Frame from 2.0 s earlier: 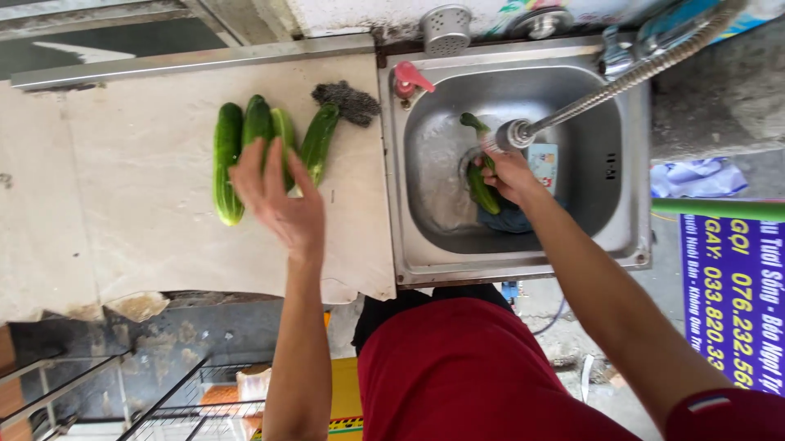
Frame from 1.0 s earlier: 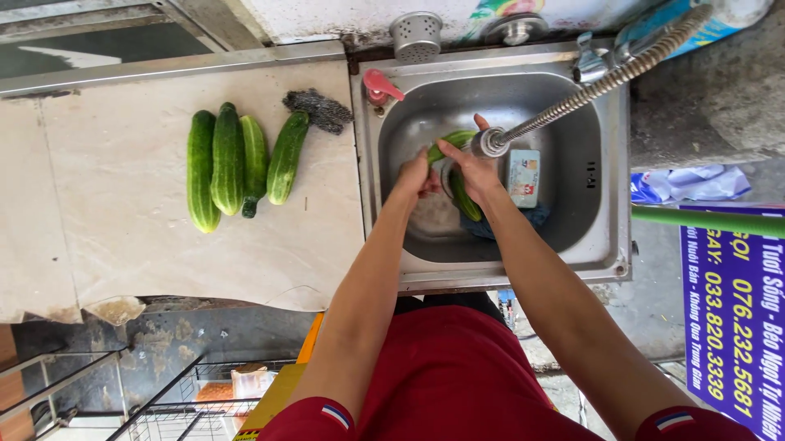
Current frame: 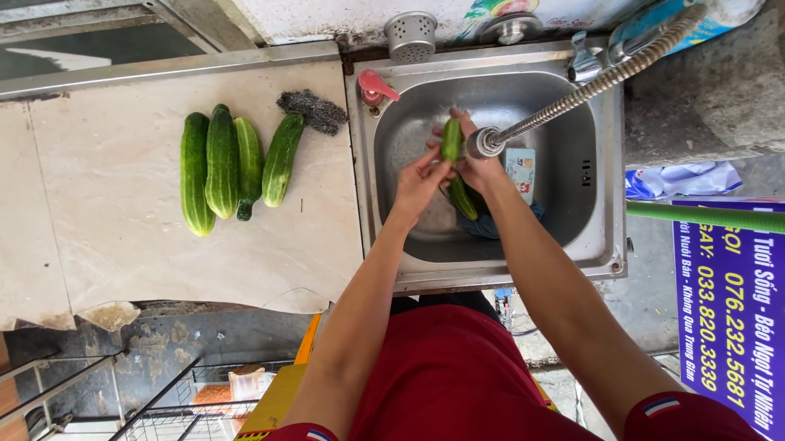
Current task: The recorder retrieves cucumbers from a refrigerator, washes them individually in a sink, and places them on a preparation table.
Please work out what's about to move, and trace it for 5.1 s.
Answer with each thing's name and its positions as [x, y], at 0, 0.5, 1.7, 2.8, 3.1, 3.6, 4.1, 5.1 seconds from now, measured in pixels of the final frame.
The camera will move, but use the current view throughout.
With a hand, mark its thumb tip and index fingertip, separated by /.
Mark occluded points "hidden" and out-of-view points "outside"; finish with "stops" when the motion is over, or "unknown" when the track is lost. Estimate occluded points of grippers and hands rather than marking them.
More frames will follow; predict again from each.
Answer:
curved cucumber with a narrow neck: [451, 140] [443, 150] [447, 148] [453, 177] [294, 135] [270, 133] stops
slim light green cucumber: [462, 200] [462, 200] [462, 200] [462, 200] [463, 189] [463, 172] [453, 136] [450, 156]
left hand: [450, 168]/[445, 146] [431, 157]/[436, 148] [440, 170]/[441, 153] [441, 194]/[442, 182] [292, 190]/[284, 173] [312, 195]/[301, 180] [417, 160]/[398, 141] [444, 151]/[442, 164]
right hand: [464, 121]/[449, 115] [446, 138]/[459, 124] [466, 128]/[448, 132] [460, 134]/[453, 138] [452, 196]/[460, 179] [471, 173]/[467, 164] [482, 142]/[473, 158] [452, 125]/[451, 125]

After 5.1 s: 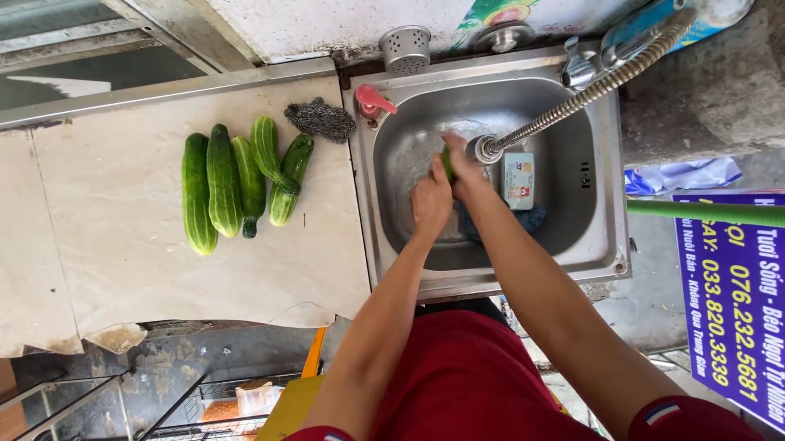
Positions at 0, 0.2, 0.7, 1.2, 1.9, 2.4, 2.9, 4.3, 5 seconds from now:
slim light green cucumber: [448, 164] [457, 163] [449, 172] [422, 161] [326, 180] stops
large dark green cucumber: hidden hidden [486, 196] [486, 196] [456, 164] [477, 183] [457, 166] [446, 163] [441, 155]
left hand: [442, 161]/[441, 173] [446, 155]/[455, 186] [444, 164]/[449, 172] [415, 192]/[406, 169] [434, 173]/[423, 163] [457, 137]/[468, 151] [428, 129]/[439, 128] [413, 133]/[449, 146] [457, 161]/[443, 175]
right hand: [448, 134]/[448, 133] [466, 130]/[455, 131] [457, 136]/[447, 145] [485, 141]/[479, 148] [482, 164]/[470, 182] [493, 173]/[477, 168] [490, 166]/[479, 175] [480, 162]/[474, 177] [472, 116]/[458, 120]

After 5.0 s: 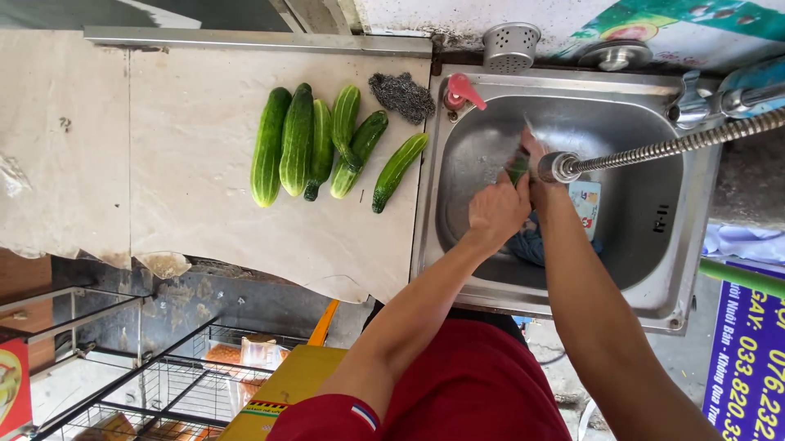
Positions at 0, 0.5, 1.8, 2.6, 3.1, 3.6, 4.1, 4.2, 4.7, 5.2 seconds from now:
curved cucumber with a narrow neck: [345, 124] [345, 124] [345, 124] [345, 124] [358, 124] [372, 124] [371, 115] [359, 116] [181, 96] [195, 128]
slim light green cucumber: [397, 170] [397, 170] [397, 170] [397, 170] [397, 170] [411, 160] [433, 161] [401, 155] [149, 157] hidden
large dark green cucumber: [518, 168] [519, 166] [484, 160] [485, 213] [389, 150] [436, 158] [459, 147] [428, 135] [175, 111] [199, 114]
striped cucumber with a pale tip: [358, 153] [358, 153] [358, 153] [358, 153] [360, 138] [385, 160] [380, 168] [363, 177] [174, 158] [184, 153]
left hand: [524, 177]/[503, 187] [508, 165]/[504, 159] [492, 165]/[464, 176] [388, 152]/[374, 152] [344, 132]/[341, 118] [395, 188]/[351, 114] [376, 153]/[390, 131] [339, 149]/[382, 132] [157, 125]/[204, 111] [167, 117]/[198, 102]
right hand: [544, 134]/[528, 135] [509, 144]/[537, 126] [671, 91]/[673, 79] [463, 211]/[486, 197] [358, 175]/[389, 173] [409, 173]/[423, 156] [429, 160]/[436, 132] [391, 151]/[403, 115] [94, 114]/[169, 50] [249, 129]/[321, 123]

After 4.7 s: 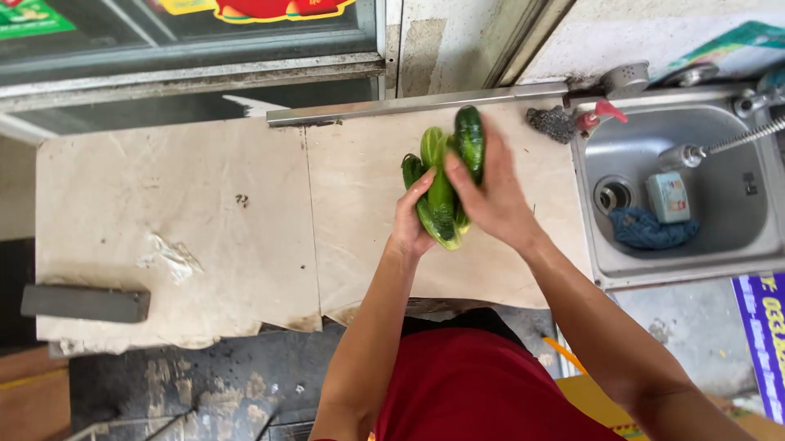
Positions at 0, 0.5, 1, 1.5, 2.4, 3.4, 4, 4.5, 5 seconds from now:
curved cucumber with a narrow neck: [432, 149] [413, 179] [424, 173] [282, 199] outside outside outside outside outside
large dark green cucumber: [469, 153] [426, 165] [440, 162] [307, 175] outside hidden outside outside outside
striped cucumber with a pale tip: [423, 202] [405, 201] [425, 203] [292, 237] outside outside outside outside outside
bunch of green cucumbers: [473, 176] [475, 175] [472, 171] [339, 177] outside outside outside outside outside
left hand: [425, 173]/[447, 158] [412, 169]/[407, 159] [424, 170]/[433, 163] [273, 203]/[297, 188] outside outside outside outside outside
right hand: [449, 157]/[498, 102] [479, 167]/[507, 159] [471, 178]/[477, 147] [345, 174]/[338, 138] outside outside outside outside outside

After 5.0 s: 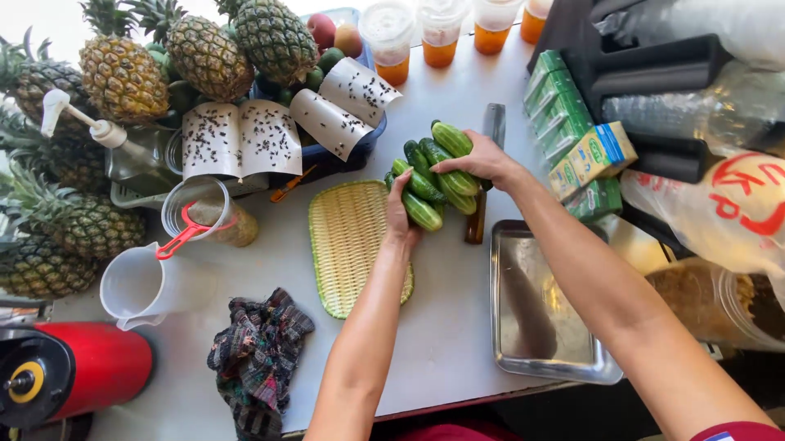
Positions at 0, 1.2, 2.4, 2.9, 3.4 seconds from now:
curved cucumber with a narrow neck: [416, 181] [385, 172] [379, 180] [379, 180] hidden
large dark green cucumber: [420, 162] [401, 168] [401, 168] [401, 168] hidden
striped cucumber with a pale tip: [416, 206] [412, 221] [404, 225] [404, 225] hidden
bunch of green cucumbers: [446, 169] [432, 159] [391, 212] stops
dark patterned cloth: [259, 358] [259, 358] [174, 372] [175, 391] [175, 391]
yellow woven tray with green rim: [356, 246] [356, 246] [351, 253] [366, 302] [304, 290]
left hand: [406, 169]/[422, 161] [402, 190]/[368, 176] [187, 398]/[152, 385] [305, 375]/[287, 358] outside
right hand: [437, 168]/[446, 138] [453, 143]/[463, 115] [391, 293]/[402, 271] [414, 335]/[413, 313] [356, 320]/[354, 298]

